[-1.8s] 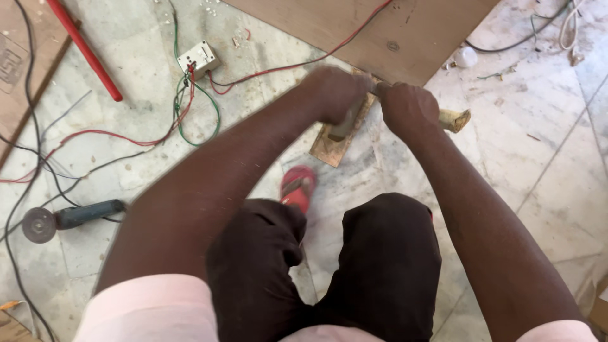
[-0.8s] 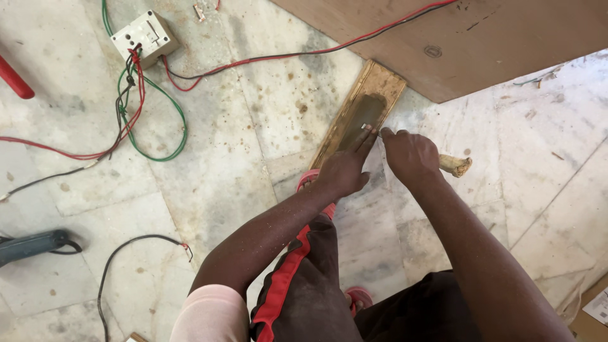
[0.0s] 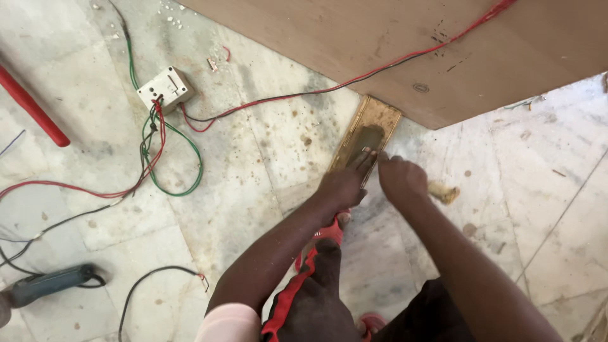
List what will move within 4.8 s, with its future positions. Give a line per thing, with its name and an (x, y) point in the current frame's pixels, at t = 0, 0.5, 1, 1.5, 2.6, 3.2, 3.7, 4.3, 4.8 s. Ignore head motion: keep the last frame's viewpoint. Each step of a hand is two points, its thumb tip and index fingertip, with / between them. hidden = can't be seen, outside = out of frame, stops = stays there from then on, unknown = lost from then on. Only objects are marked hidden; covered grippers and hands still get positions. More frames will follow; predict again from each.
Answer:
wooden-handled chisel: (411, 176) (411, 187) (403, 205) (404, 184) (397, 211) (410, 173) (407, 198) (410, 184) (415, 179)
left hand: (361, 196)/(372, 153) (368, 205)/(378, 156) (360, 213)/(374, 167) (360, 205)/(370, 161) (359, 225)/(368, 172) (363, 201)/(371, 150) (366, 209)/(375, 158) (355, 195)/(375, 157) (365, 188)/(379, 153)
right hand: (386, 173)/(385, 162) (388, 172)/(389, 164) (383, 184)/(385, 175) (383, 180)/(384, 170) (375, 191)/(377, 182) (384, 168)/(387, 162) (384, 178)/(384, 169) (387, 180)/(389, 171) (390, 172)/(390, 165)

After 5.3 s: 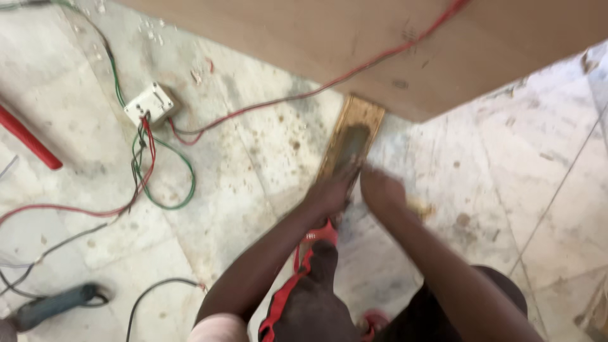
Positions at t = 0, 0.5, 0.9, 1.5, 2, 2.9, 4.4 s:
wooden-handled chisel: (391, 188) (389, 195) (390, 190) (396, 167) (388, 189) (388, 202) (408, 143)
left hand: (349, 197)/(360, 156) (346, 206)/(356, 164) (349, 205)/(356, 158) (356, 192)/(359, 144) (350, 203)/(354, 156) (350, 214)/(356, 166) (362, 157)/(358, 122)
right hand: (369, 173)/(371, 164) (367, 183)/(370, 174) (368, 177)/(370, 168) (370, 167)/(373, 159) (365, 179)/(366, 170) (366, 186)/(367, 176) (385, 137)/(386, 134)

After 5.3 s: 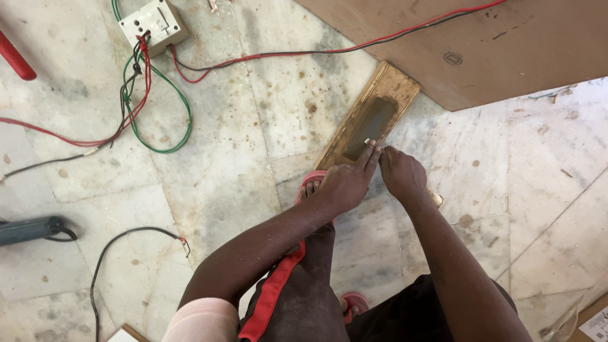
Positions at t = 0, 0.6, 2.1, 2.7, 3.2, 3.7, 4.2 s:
wooden-handled chisel: (405, 172) (408, 166) (417, 163) (413, 179) (406, 190) (416, 162) (428, 157)
left hand: (358, 180)/(374, 147) (366, 180)/(380, 134) (372, 175)/(385, 131) (367, 179)/(381, 141) (361, 194)/(379, 151) (365, 175)/(383, 130) (373, 173)/(390, 126)
right hand: (382, 154)/(385, 159) (385, 146)/(392, 155) (389, 143)/(399, 153) (385, 154)/(394, 162) (379, 162)/(389, 169) (388, 142)/(396, 150) (393, 139)/(402, 148)

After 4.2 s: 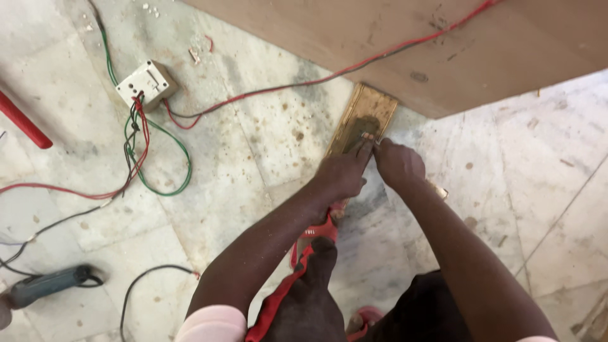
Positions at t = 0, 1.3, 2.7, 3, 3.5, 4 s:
wooden-handled chisel: (406, 165) (399, 191) (388, 207) (386, 197) (378, 188) (398, 190)
left hand: (357, 185)/(366, 140) (362, 212)/(366, 155) (351, 223)/(350, 184) (355, 208)/(344, 192) (356, 208)/(351, 168) (353, 211)/(351, 164)
right hand: (373, 152)/(383, 159) (371, 168)/(380, 174) (363, 186)/(366, 188) (368, 172)/(370, 178) (361, 172)/(364, 168) (368, 179)/(365, 168)

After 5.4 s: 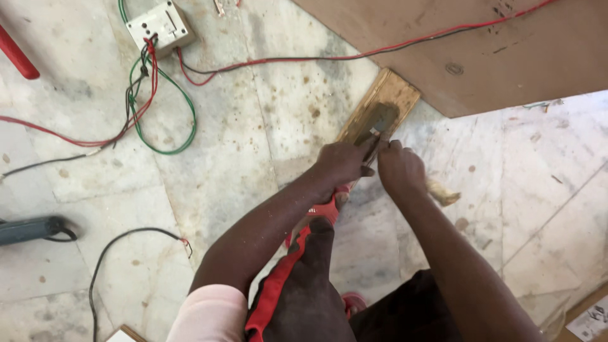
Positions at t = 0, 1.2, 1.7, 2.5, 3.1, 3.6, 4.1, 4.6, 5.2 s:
wooden-handled chisel: (412, 169) (424, 164) (412, 190) (417, 183) (421, 179) (427, 174) (421, 184) (412, 187) (399, 190)
left hand: (369, 181)/(366, 154) (371, 166)/(381, 133) (366, 189)/(375, 150) (372, 182)/(381, 145) (369, 186)/(384, 148) (377, 178)/(388, 140) (377, 183)/(388, 142) (366, 187)/(376, 153) (370, 196)/(373, 156)
right hand: (386, 163)/(385, 139) (395, 154)/(395, 139) (388, 170)/(388, 148) (392, 163)/(393, 149) (393, 170)/(395, 154) (399, 162)/(400, 149) (395, 165)/(398, 150) (385, 173)/(387, 162) (386, 155)/(384, 161)

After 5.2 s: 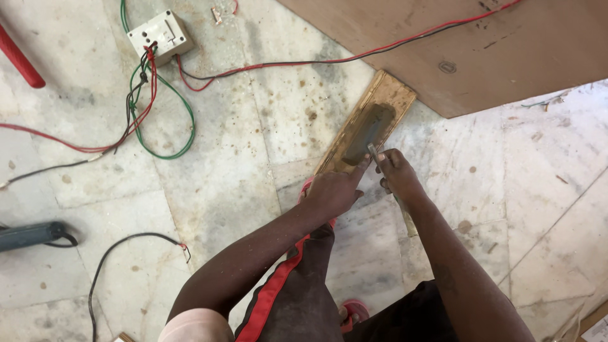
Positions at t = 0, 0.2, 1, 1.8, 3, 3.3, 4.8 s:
wooden-handled chisel: (393, 191) (392, 190) (398, 183) (406, 166) (399, 194) (400, 183) (401, 196)
left hand: (363, 197)/(365, 157) (361, 193)/(363, 153) (359, 195)/(364, 153) (365, 173)/(370, 141) (365, 199)/(366, 162) (372, 200)/(373, 154) (370, 191)/(375, 157)
right hand: (379, 156)/(377, 162) (375, 156)/(371, 165) (371, 154)/(377, 166) (378, 142)/(384, 151) (373, 164)/(379, 171) (375, 155)/(378, 157) (377, 168)/(378, 166)

